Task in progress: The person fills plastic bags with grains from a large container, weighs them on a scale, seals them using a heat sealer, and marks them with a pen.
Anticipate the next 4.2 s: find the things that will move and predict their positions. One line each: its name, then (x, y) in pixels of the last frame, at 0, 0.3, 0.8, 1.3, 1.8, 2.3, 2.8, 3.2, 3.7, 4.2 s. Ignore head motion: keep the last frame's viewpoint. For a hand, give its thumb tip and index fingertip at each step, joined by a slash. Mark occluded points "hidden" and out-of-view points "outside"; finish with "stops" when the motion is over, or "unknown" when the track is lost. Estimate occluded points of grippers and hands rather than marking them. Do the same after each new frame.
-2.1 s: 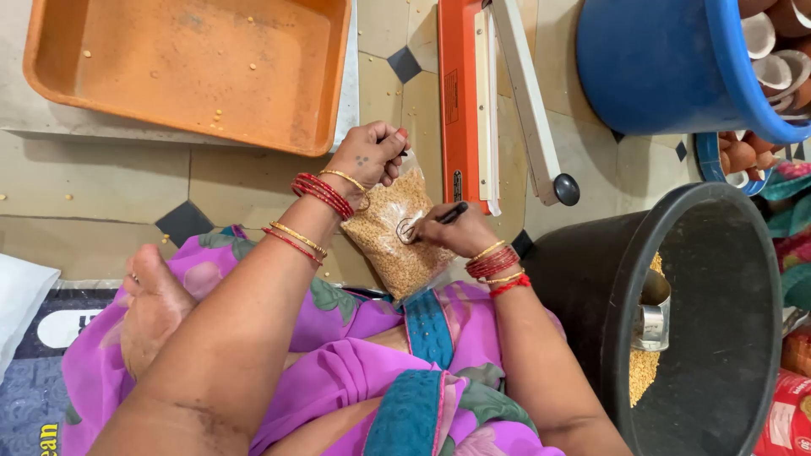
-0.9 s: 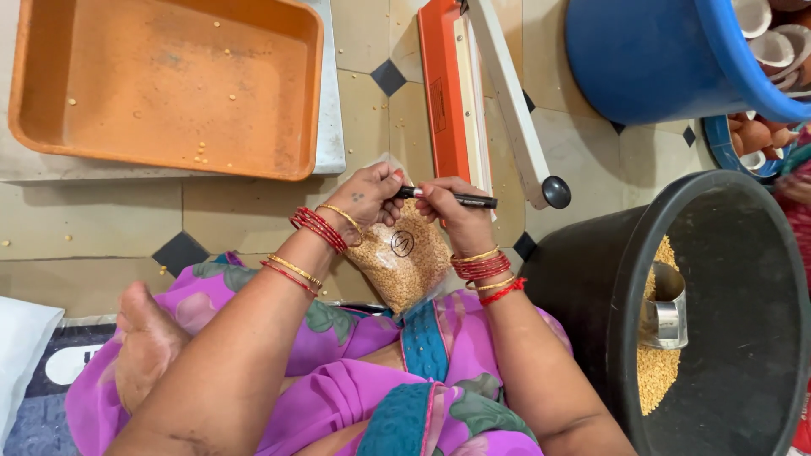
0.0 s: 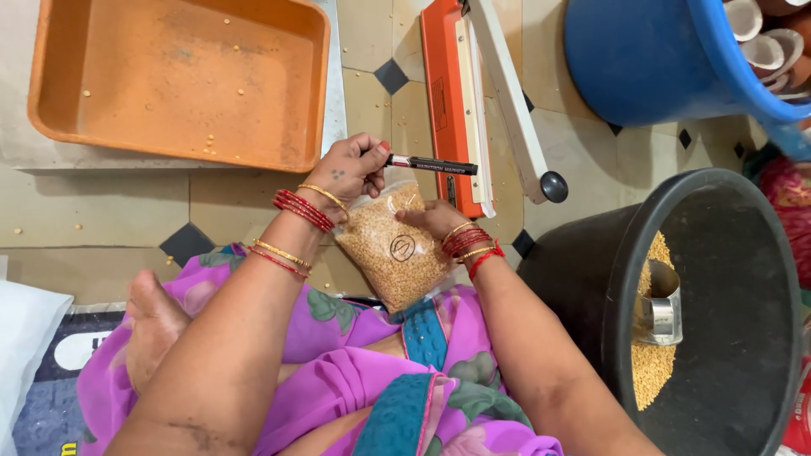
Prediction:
black marker pen: (431, 165) (382, 229) (351, 236) stops
clear plastic bag of grains: (394, 248) (421, 235) (459, 250) (395, 284) (369, 268) hidden hidden hidden hidden hidden
clear plastic bag: hidden hidden hidden hidden hidden hidden outside outside (307, 346) (511, 341)
left hand: (387, 145)/(387, 158) (362, 195)/(348, 205) (412, 272)/(418, 228) (373, 247)/(383, 242) (325, 292)/(336, 241) outside (16, 359)/outside outside (399, 352)/(405, 318) (387, 292)/(375, 289)
right hand: (398, 216)/(403, 224) (429, 208)/(432, 213) (496, 241)/(476, 217) (437, 253)/(398, 255) (484, 205)/(397, 210) (444, 193)/(392, 195) (412, 213)/(380, 210) (414, 224)/(389, 214) (390, 273)/(388, 214) (493, 206)/(484, 192)

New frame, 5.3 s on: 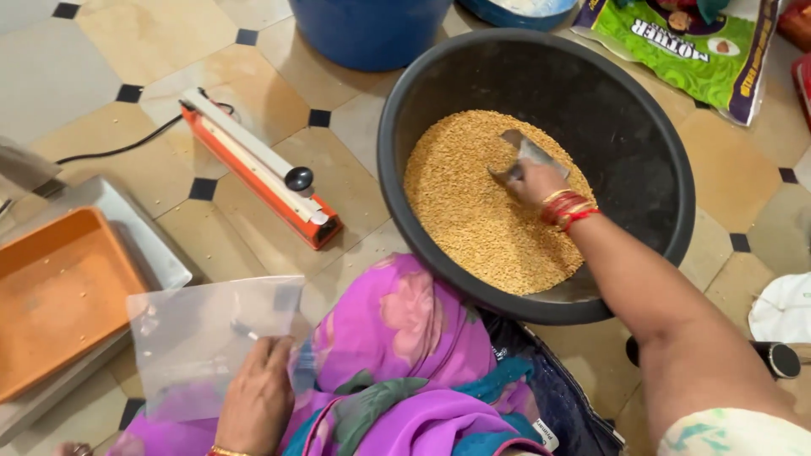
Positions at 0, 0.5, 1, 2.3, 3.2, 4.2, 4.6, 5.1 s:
clear plastic bag: (215, 345) (203, 317) (381, 149) (478, 135) (464, 169) (457, 139) (486, 115) (205, 266)
steel scoop mug: (530, 162) (546, 149) (479, 225) (525, 159) (534, 107) (515, 165) stops
left hand: (283, 374)/(296, 341) (270, 360)/(263, 320) (426, 203)/(432, 145) (463, 148)/(444, 82) (438, 187)/(435, 121) (467, 156)/(447, 169) (528, 60)/(480, 87) (180, 142)/(133, 190)
right hand: (503, 183)/(514, 178) (520, 191)/(525, 191) (492, 196)/(507, 200) (497, 186)/(494, 176) (505, 168)/(525, 173) (495, 152)/(491, 161) (446, 262)/(438, 251) (480, 269)/(488, 271)

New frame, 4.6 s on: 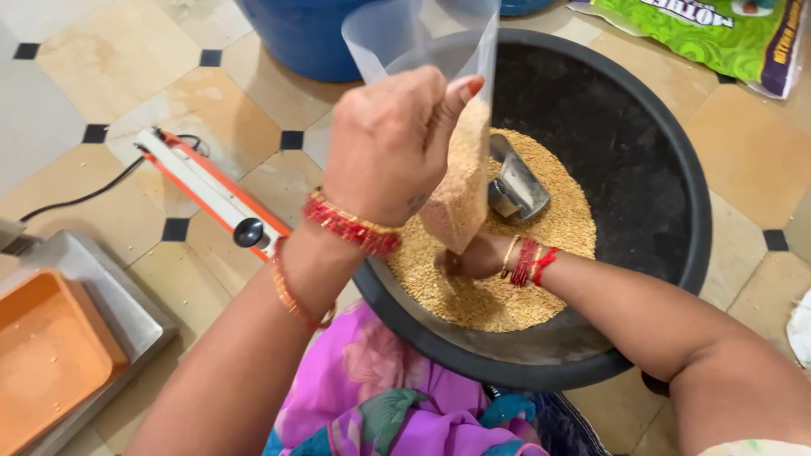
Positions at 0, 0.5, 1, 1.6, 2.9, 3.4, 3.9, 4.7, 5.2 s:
clear plastic bag: (446, 146) (165, 327) (102, 279) (103, 286) (103, 286) (103, 286) (109, 268) (197, 299) (251, 273)
left hand: (477, 86)/(428, 120) (90, 223)/(50, 275) (115, 316)/(106, 329) (294, 307)/(293, 308) (306, 305)/(300, 307) (283, 300)/(282, 299) (135, 295)/(134, 300) (117, 289)/(77, 312) (205, 285)/(192, 287)
right hand: (447, 280)/(439, 267) (489, 280)/(500, 281) (496, 238)/(517, 257) (520, 130)/(527, 150) (222, 95)/(247, 117) (413, 157)/(431, 137) (273, 303)/(281, 297) (242, 231)/(224, 239) (264, 251)/(270, 250)

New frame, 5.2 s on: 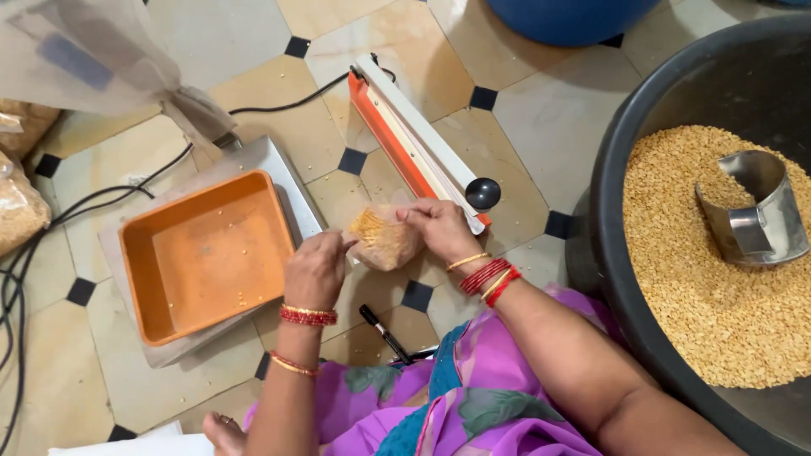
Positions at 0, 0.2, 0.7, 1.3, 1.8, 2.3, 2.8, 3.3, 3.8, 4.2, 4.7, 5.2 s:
black marker pen: (384, 333) (384, 333) (384, 333) (384, 333) (384, 333) (384, 333) (384, 333) (384, 333) (384, 333) (384, 333) (410, 253) (356, 221)
clear plastic bag: (384, 236) (380, 232) (386, 224) (385, 228) (363, 228) (393, 211) (416, 189) stops
orange heat sealer with white lever: (416, 146) (416, 146) (416, 146) (416, 146) (416, 146) (416, 146) (416, 146) (421, 131) (428, 132) (425, 131) stops
left hand: (352, 240)/(338, 240) (355, 242)/(324, 206) (367, 222)/(366, 218) (338, 216)/(348, 229) (329, 208)/(336, 215) (442, 274)/(435, 255) (417, 277)/(416, 241) (408, 271)/(406, 254) (414, 304)/(379, 280) (401, 296)/(380, 275) (405, 228)/(396, 225) (365, 208)/(372, 207)
right hand: (402, 216)/(404, 216) (409, 210)/(408, 210) (417, 210)/(414, 205) (431, 201)/(441, 210) (390, 245)/(406, 229) (436, 184)/(451, 181) (474, 154)/(461, 168) (471, 140)/(485, 127) (477, 135)/(493, 150) (481, 133)/(496, 149) (490, 134)/(505, 149) (370, 246)/(378, 190)

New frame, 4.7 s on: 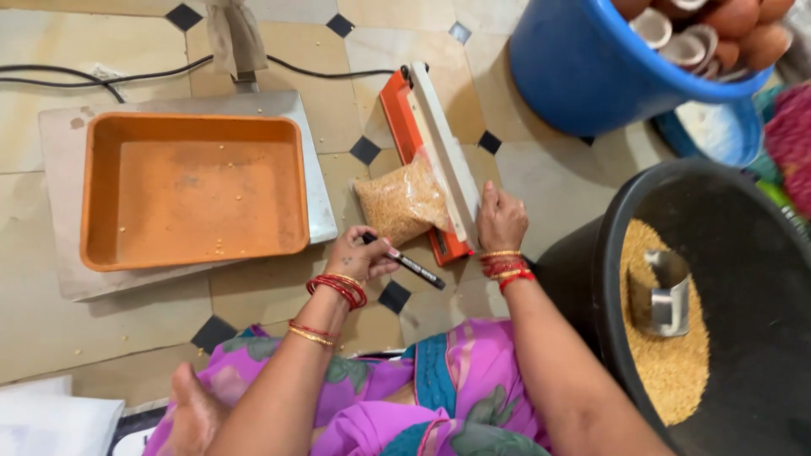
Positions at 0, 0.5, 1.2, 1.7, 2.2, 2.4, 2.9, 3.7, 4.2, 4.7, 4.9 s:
black marker pen: (405, 262) (392, 213) (366, 221) (374, 225) (359, 219) (364, 230) (372, 208) (370, 203) (378, 208) (385, 224) (380, 240)
left hand: (385, 238)/(374, 233) (362, 206)/(366, 207) (333, 195)/(339, 211) (334, 196)/(341, 211) (341, 198)/(348, 212) (341, 198)/(347, 214) (339, 198)/(348, 213) (349, 206)/(358, 215) (353, 209)/(360, 217) (370, 214)/(367, 227) (359, 223)/(353, 234)
right hand: (487, 187)/(488, 204) (376, 243)/(400, 196) (383, 213)/(389, 206) (392, 217)/(399, 213) (381, 209)/(385, 202) (383, 226)/(386, 219) (389, 205)/(393, 198) (385, 212)/(384, 213) (383, 216)/(382, 215) (377, 237)/(378, 227) (418, 230)/(413, 232)

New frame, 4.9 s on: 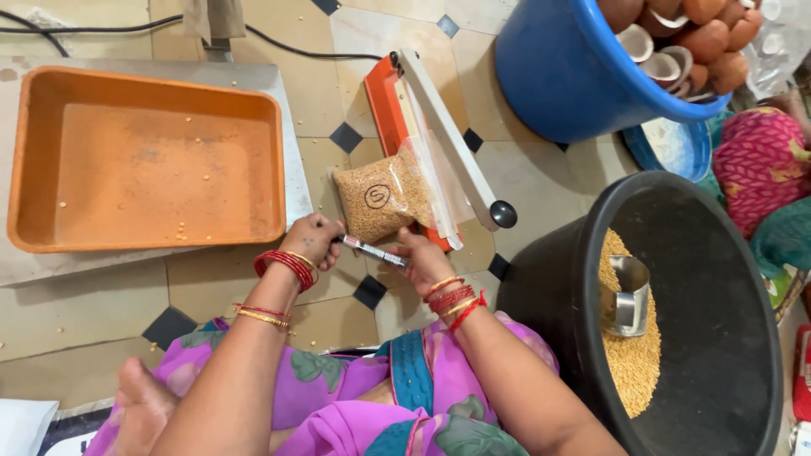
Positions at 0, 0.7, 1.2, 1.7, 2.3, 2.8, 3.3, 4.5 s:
black marker pen: (373, 251) (359, 326) stops
clear plastic bag: (388, 195) (394, 202) (389, 253) (385, 261) (369, 254) (414, 250) (357, 243) (359, 243)
left hand: (340, 223)/(333, 235) (356, 235)/(347, 241) (381, 253)/(384, 227) (367, 226)/(371, 229) (333, 207)/(340, 211) (330, 237)/(328, 241) (320, 281)/(312, 265) (310, 281)/(292, 251)
right hand: (402, 233)/(396, 234) (414, 207)/(406, 226) (447, 216)/(429, 219) (414, 233)/(395, 225) (416, 228)/(385, 227) (429, 222)/(430, 212) (399, 230)/(403, 213) (382, 247)/(383, 213)

